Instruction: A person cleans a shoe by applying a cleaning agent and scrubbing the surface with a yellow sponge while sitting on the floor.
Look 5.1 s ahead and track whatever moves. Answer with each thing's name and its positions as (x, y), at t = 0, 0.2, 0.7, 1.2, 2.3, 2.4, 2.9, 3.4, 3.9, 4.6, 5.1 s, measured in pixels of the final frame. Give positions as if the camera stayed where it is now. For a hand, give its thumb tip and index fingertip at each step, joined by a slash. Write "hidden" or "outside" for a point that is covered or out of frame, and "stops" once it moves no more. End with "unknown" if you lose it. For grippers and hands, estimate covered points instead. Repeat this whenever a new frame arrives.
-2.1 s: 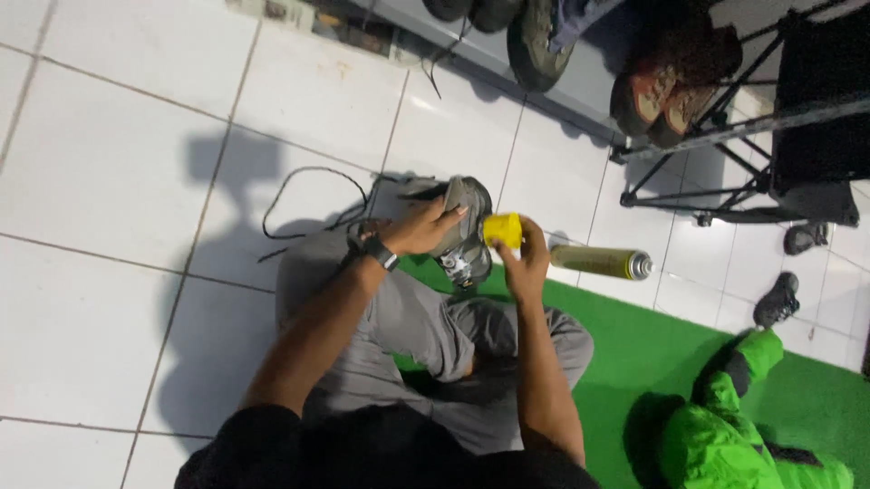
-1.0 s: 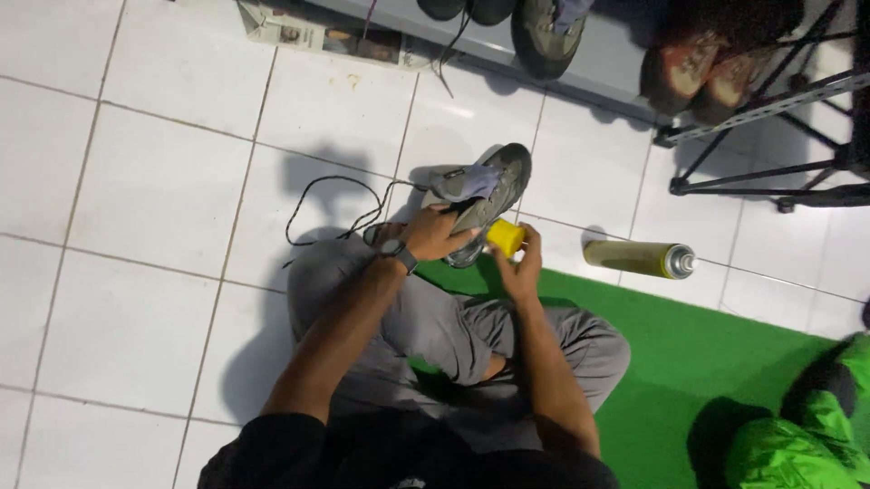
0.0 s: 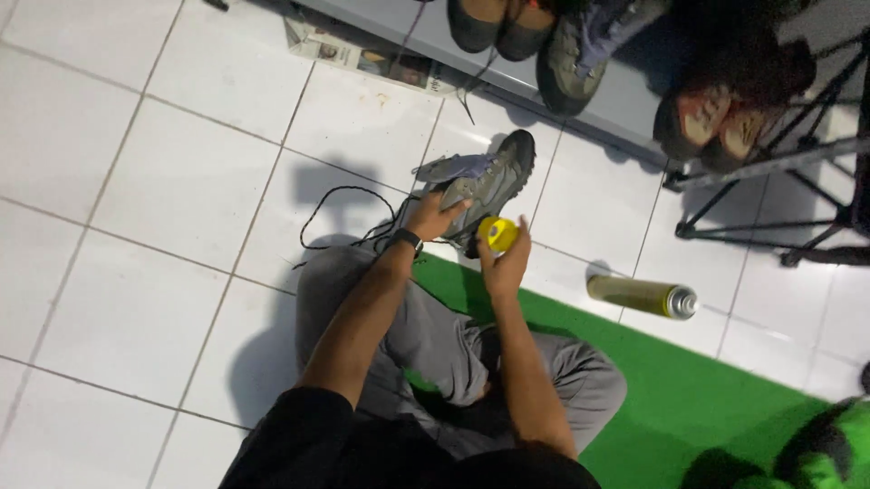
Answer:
yellow scrubber cap: (498, 234) (486, 245) (490, 257) (517, 198) (487, 250) (486, 242) (506, 201) (520, 191) (497, 255) (515, 181) (524, 277)
left hand: (471, 201)/(466, 189) (471, 201)/(467, 197) (479, 199)/(470, 188) (470, 194)/(464, 195) (469, 201)/(459, 202) (467, 200)/(459, 203) (466, 205)/(458, 210) (468, 204)/(459, 206) stops
right hand: (477, 240)/(516, 219) (473, 249)/(504, 230) (477, 256)/(510, 240) (499, 200)/(534, 193) (472, 254)/(501, 237) (474, 240)/(503, 227) (490, 201)/(524, 195) (504, 193)/(537, 186) (486, 256)/(512, 241) (501, 182)/(531, 173) (510, 280)/(534, 273)

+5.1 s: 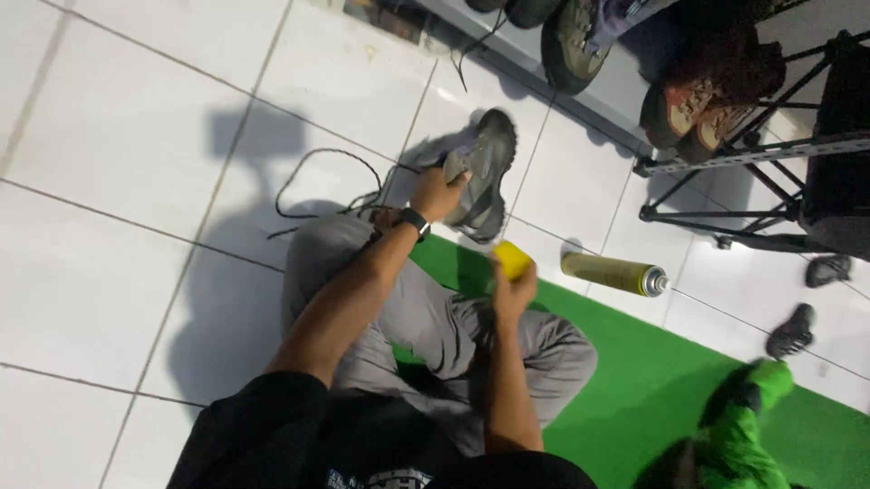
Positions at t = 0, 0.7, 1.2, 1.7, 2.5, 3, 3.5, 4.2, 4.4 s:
grey hiking boot with purple tongue: (481, 171) (495, 169) (461, 159) (449, 180) (453, 181) (449, 185) (448, 177) (474, 199) (477, 198)
yellow scrubber cap: (510, 259) (536, 203) (508, 187) (499, 214) (490, 194) (487, 206) (503, 208) (535, 260) (528, 260)
left hand: (467, 179)/(455, 184) (494, 169)/(473, 188) (453, 182)/(456, 174) (434, 206)/(431, 218) (447, 208)/(448, 235) (453, 222)/(450, 209) (452, 222)/(444, 227) (478, 246)/(474, 250) (482, 246)/(474, 257)
right hand: (496, 263)/(519, 256) (510, 201)/(559, 192) (492, 188)/(546, 182) (486, 207)/(540, 204) (474, 197)/(529, 184) (474, 206)/(528, 194) (481, 210)/(537, 194) (515, 265)/(558, 249) (502, 269)/(539, 252)

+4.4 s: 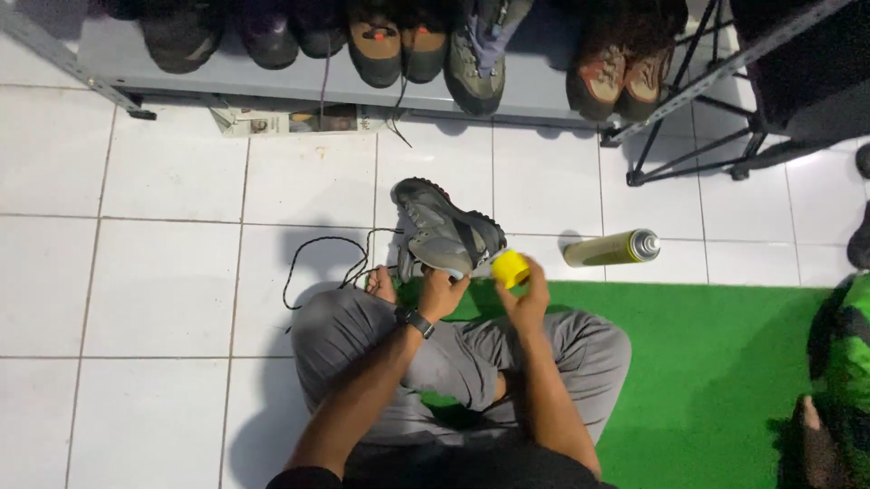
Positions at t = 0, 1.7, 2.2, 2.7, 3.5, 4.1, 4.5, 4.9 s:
grey hiking boot with purple tongue: (442, 230) (441, 241) hidden hidden (471, 225) (476, 236) stops
yellow scrubber cap: (510, 268) (508, 292) (573, 342) (550, 309) (526, 289) (533, 285) (518, 261) (517, 282)
left hand: (463, 270)/(459, 282) (455, 261)/(448, 259) unknown
right hand: (490, 284)/(515, 257) (494, 306)/(520, 275) (553, 358)/(592, 327) (536, 325)/(564, 304) (510, 300)/(540, 282) (520, 291)/(551, 269) (510, 269)/(530, 247) (505, 292)/(523, 270)

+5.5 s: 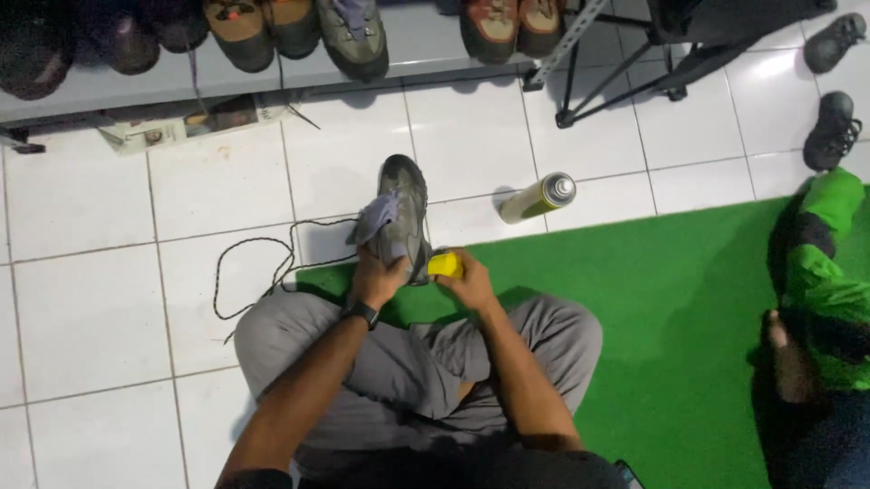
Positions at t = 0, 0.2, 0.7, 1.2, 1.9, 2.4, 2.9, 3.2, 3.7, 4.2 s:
grey hiking boot with purple tongue: (400, 217) (406, 217) (402, 218) (381, 223) (378, 224) (379, 221) (369, 224) (371, 223) (382, 222) (367, 226)
yellow scrubber cap: (444, 266) (445, 256) (429, 271) (432, 289) (432, 258) (421, 203) (433, 276) (426, 244) (434, 228) (430, 205)
left hand: (408, 259)/(369, 248) (418, 263)/(382, 255) (410, 253)/(385, 274) (383, 231)/(376, 262) (375, 228)/(380, 241) (391, 233)/(393, 243) (356, 223)/(367, 235) (377, 231)/(387, 245) (388, 238)/(393, 250) (382, 235)/(382, 241)
right hand: (434, 275)/(449, 248) (432, 268)/(446, 236) (415, 287)/(431, 257) (421, 302)/(434, 275) (418, 264)/(442, 243) (410, 226)/(435, 199) (417, 281)/(441, 256) (408, 249)/(435, 224) (413, 248)/(443, 217) (408, 225)/(443, 205)

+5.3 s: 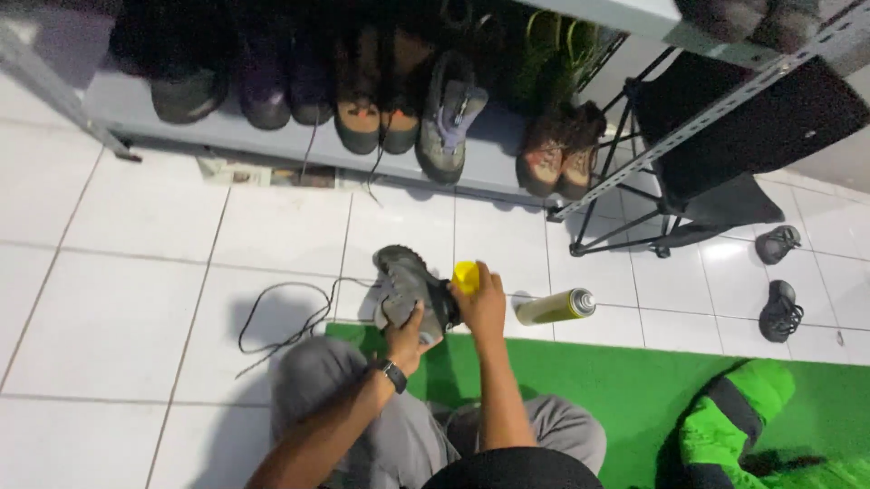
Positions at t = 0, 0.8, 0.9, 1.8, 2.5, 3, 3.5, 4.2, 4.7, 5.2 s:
grey hiking boot with purple tongue: (413, 292) (410, 288) (407, 286) (402, 280) (409, 281) (406, 285) (396, 275) (402, 278) stops
yellow scrubber cap: (466, 277) (461, 312) (458, 297) (464, 316) (447, 307) (432, 311) (434, 294) (446, 299) (443, 304) (488, 274)
left hand: (421, 301)/(415, 307) (409, 290)/(407, 303) (411, 292)/(410, 304) (393, 285)/(396, 298) (395, 282)/(402, 296) (382, 283)/(389, 295) (375, 291)/(382, 291) (376, 289)/(386, 291) (385, 279)/(394, 290) (400, 278)/(407, 302)
right hand: (450, 288)/(478, 264) (442, 315)/(477, 299) (440, 301)/(472, 281) (446, 322)/(481, 307) (427, 309)/(465, 297) (420, 312)/(457, 297) (413, 301)/(447, 288) (433, 301)/(463, 290) (432, 301)/(463, 295) (470, 274)/(498, 268)

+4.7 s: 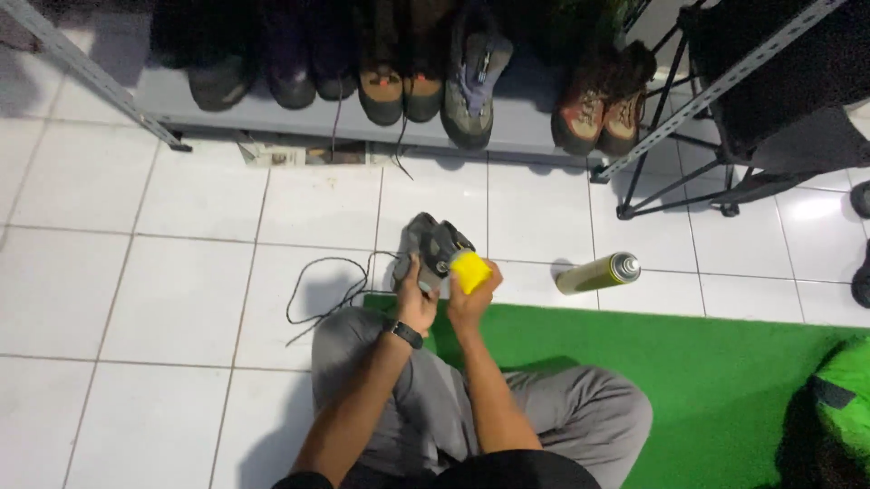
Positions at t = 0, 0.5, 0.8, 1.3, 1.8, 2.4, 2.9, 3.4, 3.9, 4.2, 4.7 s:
grey hiking boot with purple tongue: (434, 249) (432, 245) (441, 253) (453, 258) (454, 266) stops
yellow scrubber cap: (470, 272) (516, 239) (514, 243) (503, 291) (507, 289) (488, 300) (492, 309) (503, 304) (486, 316) (479, 327) (513, 303)
left hand: (410, 248)/(420, 259) (425, 247)/(434, 271) (446, 262)/(448, 285) (471, 288)/(447, 297) (463, 299)/(443, 311) stops
right hand: (459, 268)/(491, 262) (497, 240)/(528, 233) (495, 254)/(526, 236) (491, 298)/(514, 283) (493, 297)/(516, 283) (480, 308)/(504, 287) (488, 311)/(517, 294) (491, 307)/(517, 297) (475, 324)/(498, 307) (476, 331)/(500, 311) (495, 310)/(521, 295)

